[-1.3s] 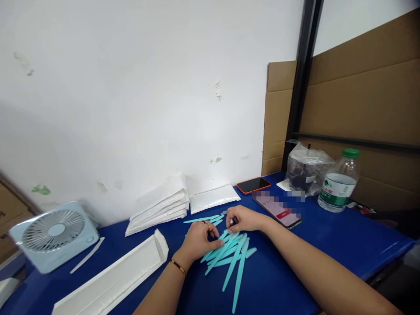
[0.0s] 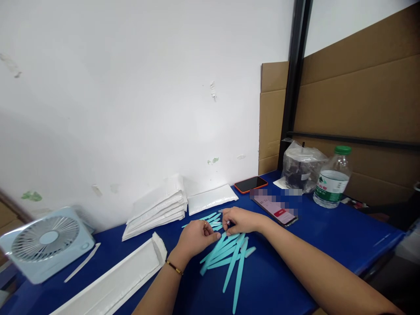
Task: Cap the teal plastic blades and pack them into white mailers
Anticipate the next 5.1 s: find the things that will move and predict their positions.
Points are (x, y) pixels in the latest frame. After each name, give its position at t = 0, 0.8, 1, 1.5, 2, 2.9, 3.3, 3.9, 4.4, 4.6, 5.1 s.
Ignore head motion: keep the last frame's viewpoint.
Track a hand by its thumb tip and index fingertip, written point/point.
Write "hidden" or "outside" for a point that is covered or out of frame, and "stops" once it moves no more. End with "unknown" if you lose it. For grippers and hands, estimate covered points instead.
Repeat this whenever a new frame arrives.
teal plastic blade: (240, 273) (240, 273) (240, 273) (240, 273) (240, 273) (240, 273) (240, 273) (230, 250) (212, 239) hidden hidden
teal plastic blade: hidden (231, 260) (231, 260) (231, 260) (231, 260) (231, 260) (231, 260) (231, 260) (231, 260) (231, 260) (214, 238)
teal plastic blade: (233, 263) (233, 263) (233, 263) (223, 238) hidden hidden hidden hidden hidden hidden hidden
teal plastic blade: hidden hidden hidden hidden (225, 255) (225, 253) (200, 249) hidden hidden hidden hidden
left hand: (218, 237)/(212, 238) (215, 242)/(211, 243) (208, 234)/(204, 233) (221, 240)/(220, 242) (221, 242)/(218, 241) (223, 257)/(219, 258) (203, 237)/(200, 235) (226, 251)/(223, 254) (210, 238)/(208, 239) (215, 243)/(212, 237) (211, 237)/(211, 239)
right hand: (229, 237)/(226, 233) (235, 234)/(235, 230) (239, 225)/(238, 221) (236, 237)/(235, 233) (241, 239)/(240, 236) (243, 249)/(241, 243) (236, 219)/(238, 217) (244, 248)/(243, 243) (236, 224)/(237, 223) (240, 231)/(241, 226) (235, 229)/(237, 228)

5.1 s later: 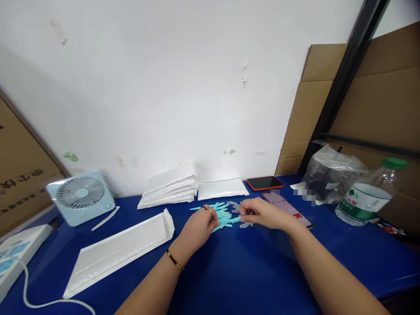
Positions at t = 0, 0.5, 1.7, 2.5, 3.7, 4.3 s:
bunch of teal plastic blades: hidden (213, 219) (218, 218) (225, 237) (221, 241) (221, 241)
left hand: (217, 223)/(217, 224) (205, 203)/(207, 208) (221, 228)/(217, 209) (219, 224)/(221, 225) (218, 225)/(217, 223) (216, 224)/(216, 226)
right hand: (243, 221)/(245, 221) (246, 191)/(246, 192) (246, 191)/(246, 191) (235, 204)/(234, 205) (240, 208)/(242, 206) (243, 197)/(239, 196)

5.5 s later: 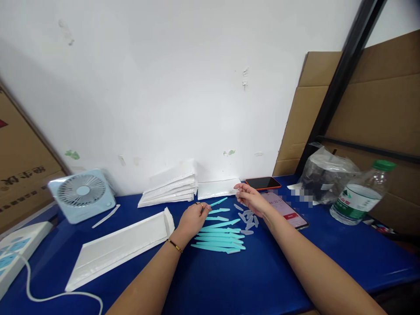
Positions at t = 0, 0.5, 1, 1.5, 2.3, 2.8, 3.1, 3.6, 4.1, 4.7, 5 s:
left hand: (209, 205)/(210, 213) (208, 206)/(209, 212) (209, 207)/(208, 213) (211, 209)/(211, 215) (207, 220)/(208, 225) (204, 218)/(205, 223) (203, 218)/(205, 223) (214, 219)/(214, 217) (213, 220)/(211, 222) (211, 213)/(211, 211) (217, 230)/(216, 229)
right hand: (238, 194)/(235, 188) (236, 191)/(234, 196) (231, 206)/(232, 212) (225, 210)/(226, 215) (238, 209)/(238, 209) (234, 213)/(231, 214) (236, 212)/(233, 213) (242, 210)/(235, 212) (244, 214)/(241, 214) (235, 208)/(231, 208) (249, 215)/(247, 214)

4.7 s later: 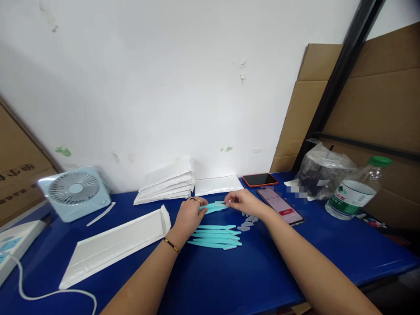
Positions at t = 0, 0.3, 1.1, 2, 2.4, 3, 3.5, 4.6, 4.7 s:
left hand: (207, 210)/(208, 208) (213, 227)/(212, 225) (205, 207)/(203, 211) (204, 204)/(204, 207) (204, 203)/(204, 206) (215, 224)/(214, 219) (210, 209)/(209, 213) (210, 214)/(207, 202) (208, 211)/(209, 204)
right hand: (231, 205)/(228, 205) (246, 211)/(243, 210) (234, 202)/(236, 202) (234, 199)/(234, 199) (232, 199)/(231, 199) (251, 212)/(251, 209) (238, 201)/(239, 200) (245, 201)/(240, 201) (243, 201)/(240, 202)

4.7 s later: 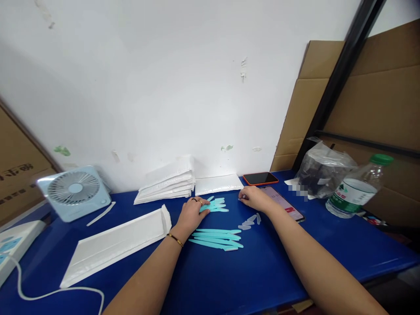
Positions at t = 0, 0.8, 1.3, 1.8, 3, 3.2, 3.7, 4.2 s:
left hand: (208, 210)/(210, 203) (210, 209)/(211, 214) (209, 207)/(208, 212) (211, 213)/(211, 210) (215, 217)/(211, 217) (210, 212)/(209, 207) (215, 226)/(212, 226) (209, 206)/(206, 213)
right hand: (244, 200)/(241, 200) (237, 196)/(236, 194) (238, 201)/(236, 204) (240, 219)/(237, 215) (233, 220)/(233, 217) (229, 211)/(227, 207) (244, 215)/(241, 214) (233, 205)/(236, 206)

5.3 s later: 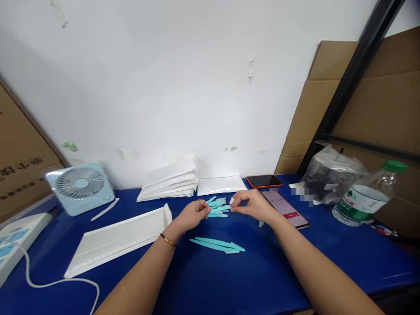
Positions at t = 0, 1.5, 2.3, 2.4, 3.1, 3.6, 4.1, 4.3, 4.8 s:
teal plastic blade: hidden hidden (220, 229) (222, 222) (211, 215) (218, 218) (216, 212) hidden hidden
clear plastic blade cap: hidden (260, 199) hidden hidden (239, 198) (228, 209) (225, 211) hidden hidden
bunch of teal plastic blades: (217, 207) (217, 207) (217, 207) (217, 207) (217, 207) (217, 207) (217, 207) (214, 212) (216, 222)
left hand: (213, 208)/(209, 214) (217, 224)/(215, 225) (214, 234)/(213, 233) (210, 229)/(212, 232) (215, 210)/(211, 215) (218, 220)/(215, 224) (213, 210)/(211, 217) (219, 225)/(209, 202) (215, 226)/(214, 219)
right hand: (231, 210)/(234, 209) (236, 226)/(236, 223) (259, 203)/(254, 200) (258, 203)/(253, 201) (242, 195)/(243, 191) (234, 206)/(235, 201) (230, 209)/(230, 209) (231, 222)/(224, 201) (226, 224)/(219, 217)

